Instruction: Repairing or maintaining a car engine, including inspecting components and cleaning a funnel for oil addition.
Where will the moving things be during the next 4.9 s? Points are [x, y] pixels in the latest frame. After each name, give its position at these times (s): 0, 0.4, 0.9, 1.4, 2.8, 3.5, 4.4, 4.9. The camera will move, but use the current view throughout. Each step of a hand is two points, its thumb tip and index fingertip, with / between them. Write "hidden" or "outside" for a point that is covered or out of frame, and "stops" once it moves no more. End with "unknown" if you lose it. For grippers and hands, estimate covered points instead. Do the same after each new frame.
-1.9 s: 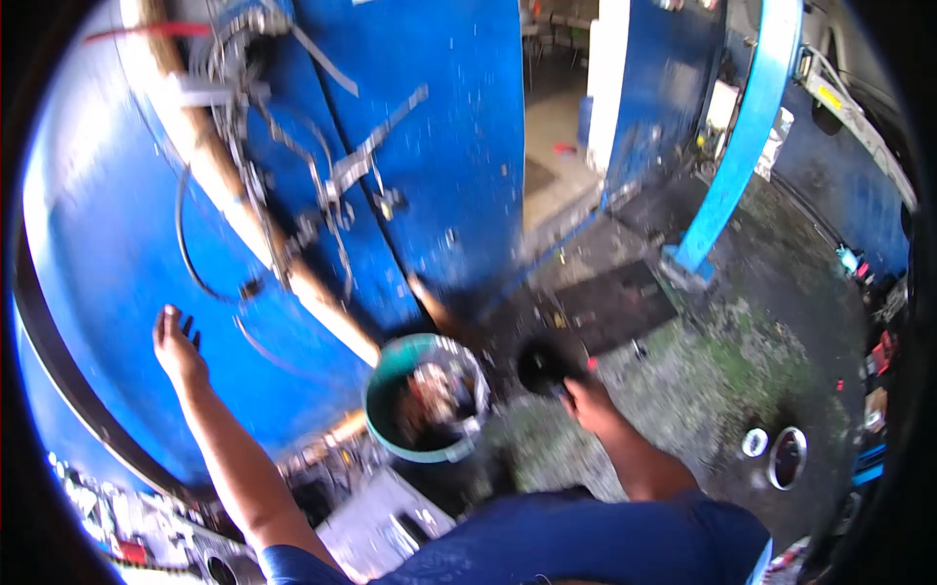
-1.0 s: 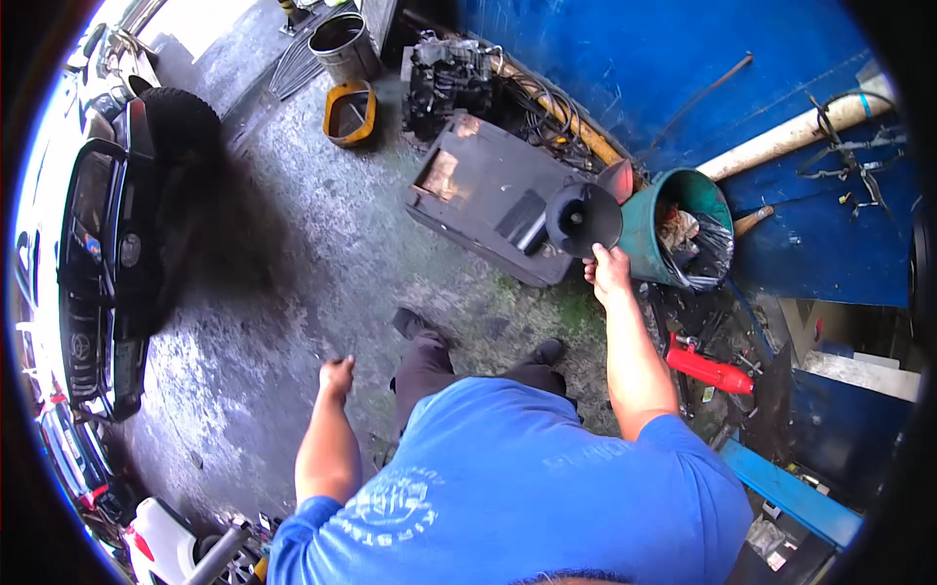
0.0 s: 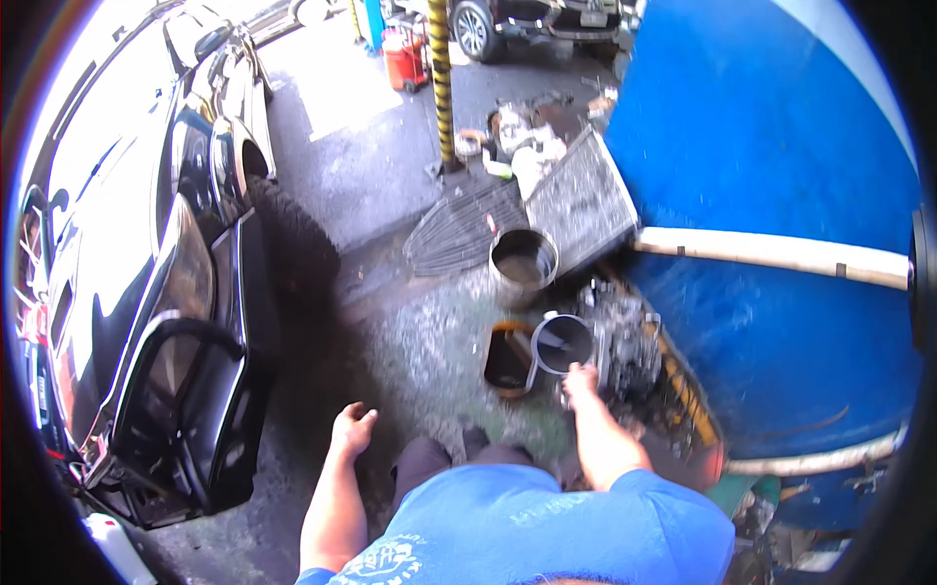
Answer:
black plastic funnel: [562, 344] [435, 181] [406, 91] [430, 62] [576, 41] [639, 56] [681, 33] [687, 27]
left hand: [389, 403]/[375, 393] [362, 245]/[354, 243] [344, 128]/[340, 130] [354, 80]/[350, 84] [531, 6]/[532, 8] outside outside outside
right hand: [591, 367]/[592, 372] [448, 191]/[450, 196] [413, 96]/[413, 100] [435, 66]/[434, 69] [571, 42]/[572, 44] [636, 55]/[637, 57] [680, 32]/[682, 34] [685, 27]/[687, 29]

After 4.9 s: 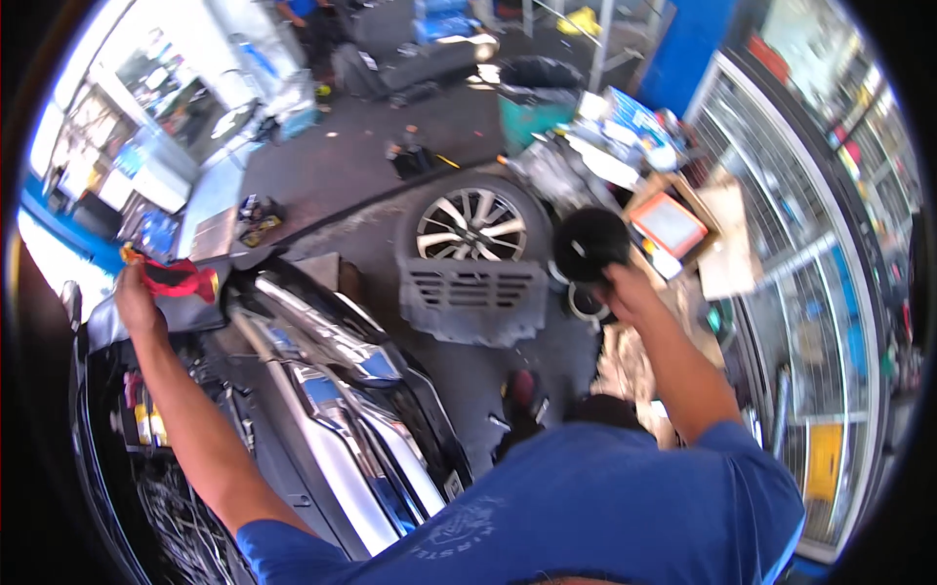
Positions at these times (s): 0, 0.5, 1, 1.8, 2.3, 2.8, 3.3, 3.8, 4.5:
black plastic funnel: [590, 246] [526, 189] [591, 216] [537, 190] [531, 181] [529, 168] [517, 165] [519, 152] [501, 180]
red, black and yellow rag: [176, 278] [507, 239] [563, 256] [560, 253] [555, 237] [553, 225] [500, 191] [501, 176] [557, 240]
left hand: [136, 267]/[147, 266] [457, 229]/[485, 213] [531, 196]/[556, 178] [523, 195]/[541, 166] [555, 201]/[532, 162] [533, 181]/[544, 156] [570, 207]/[544, 166] [571, 213]/[545, 147] [556, 234]/[535, 188]
right hand: [601, 268]/[596, 254] [564, 219]/[577, 179] [615, 220]/[585, 159] [567, 178]/[523, 156] [560, 162]/[522, 141] [553, 148]/[516, 132] [545, 142]/[502, 140] [544, 132]/[500, 123] [516, 148]/[484, 164]

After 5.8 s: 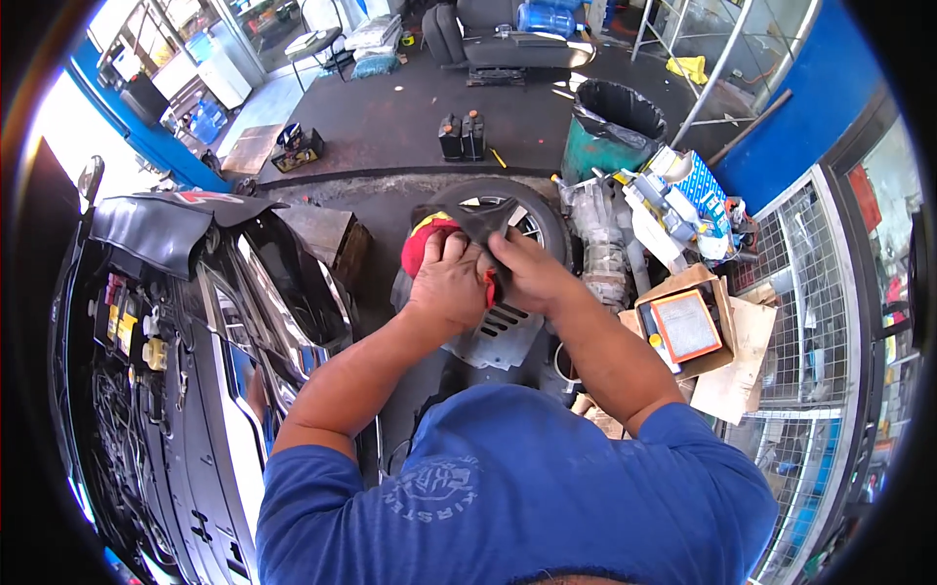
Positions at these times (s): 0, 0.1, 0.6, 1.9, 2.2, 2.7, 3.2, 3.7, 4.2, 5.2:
black plastic funnel: [480, 228] [467, 226] [496, 230] [492, 249] [472, 238] [508, 247] [499, 246] [498, 259] [497, 255] [513, 293]
red, black and yellow rag: [430, 246] [436, 248] [329, 272] [453, 230] [421, 227] [450, 256] [458, 242] [449, 287] [466, 252] [474, 241]
left hand: [479, 285]/[487, 245] [469, 282]/[478, 250] [357, 285]/[345, 259] [502, 306]/[457, 203] [458, 317]/[457, 215] [475, 301]/[454, 229] [488, 320]/[446, 191] [473, 313]/[474, 257] [498, 327]/[438, 190] [467, 315]/[448, 243]
right hand: [496, 224]/[468, 225] [490, 265]/[480, 250] [529, 226]/[528, 225] [460, 239]/[454, 219] [474, 240]/[474, 220] [504, 230]/[502, 234] [486, 242]/[495, 226] [495, 228]/[505, 207] [499, 261]/[488, 236] [499, 258]/[488, 234]

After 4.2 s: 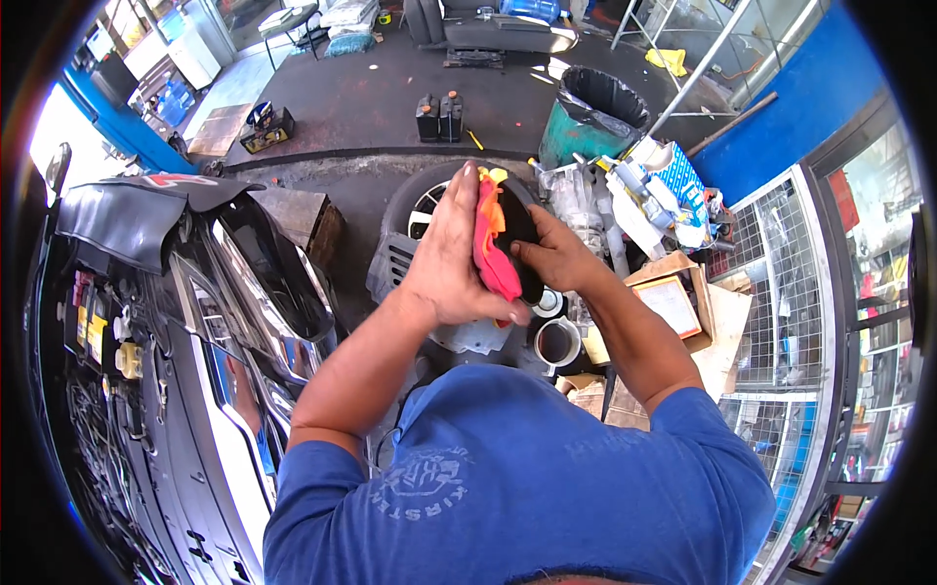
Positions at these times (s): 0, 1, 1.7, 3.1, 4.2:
black plastic funnel: [517, 241] [530, 281] [481, 247] [376, 196] [451, 338]
red, black and yellow rag: [492, 238] [497, 225] [425, 239] [388, 267] [478, 409]
left hand: [521, 317]/[465, 171] [487, 305]/[475, 228] [457, 295]/[432, 230] [298, 259]/[352, 220] [478, 318]/[456, 259]
right hand: [512, 247]/[500, 220] [510, 244]/[497, 218] [515, 248]/[512, 236] [427, 223]/[428, 209] [485, 334]/[418, 276]

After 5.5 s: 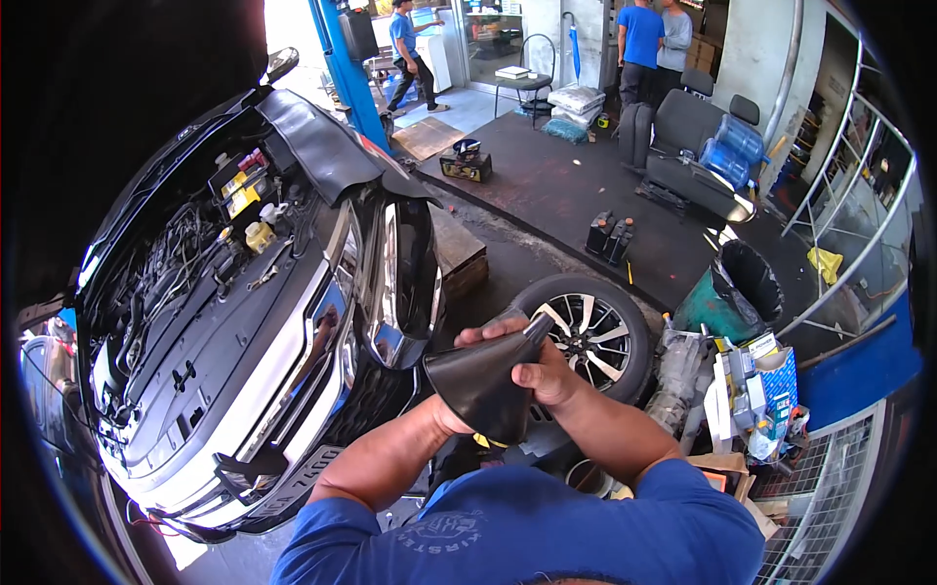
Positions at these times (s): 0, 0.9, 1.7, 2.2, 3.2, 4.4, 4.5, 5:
black plastic funnel: [486, 380] [337, 384] [247, 267] [302, 216] [299, 230] [275, 228] [281, 233] [296, 228]
red, black and yellow rag: [492, 442] [391, 439] [232, 371] [231, 361] stops
left hand: [493, 396]/[518, 360] [388, 449]/[364, 366] [221, 378]/[212, 362] [170, 289]/[164, 285] [175, 262]/[170, 264] [167, 266]/[165, 262] [167, 269]/[166, 262] [175, 261]/[171, 261]
right hand: [515, 373]/[488, 332] [343, 355]/[334, 340] [261, 264]/[265, 260] [315, 225]/[307, 216] [308, 227]/[311, 233] [298, 227]/[295, 225] [301, 231]/[298, 221] [306, 226]/[301, 215]

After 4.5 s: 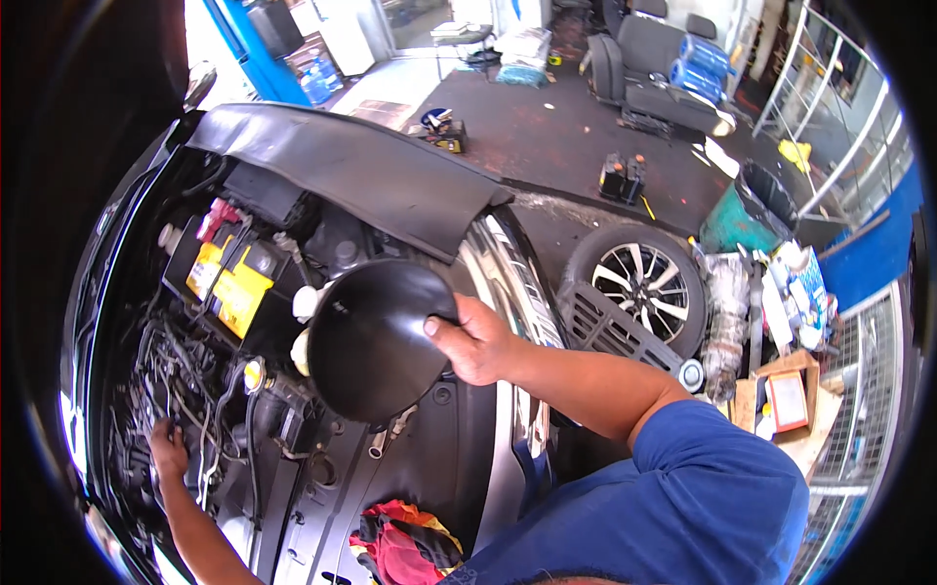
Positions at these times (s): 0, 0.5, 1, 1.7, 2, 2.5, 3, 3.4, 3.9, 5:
black plastic funnel: [382, 341] [413, 323] [421, 313] [414, 296] [411, 289] [211, 338] [144, 391] [149, 396] [152, 414] hidden
black oil filler cap: hidden hidden hidden [163, 409] [161, 456] outside outside outside outside hidden
left hand: [174, 429]/[166, 418] [180, 418]/[174, 417] [178, 421]/[181, 424] [160, 408]/[171, 418] [151, 453]/[155, 451] outside outside outside outside outside
right hand: [424, 325]/[400, 308] [438, 316]/[411, 297] [441, 315]/[420, 286] unknown

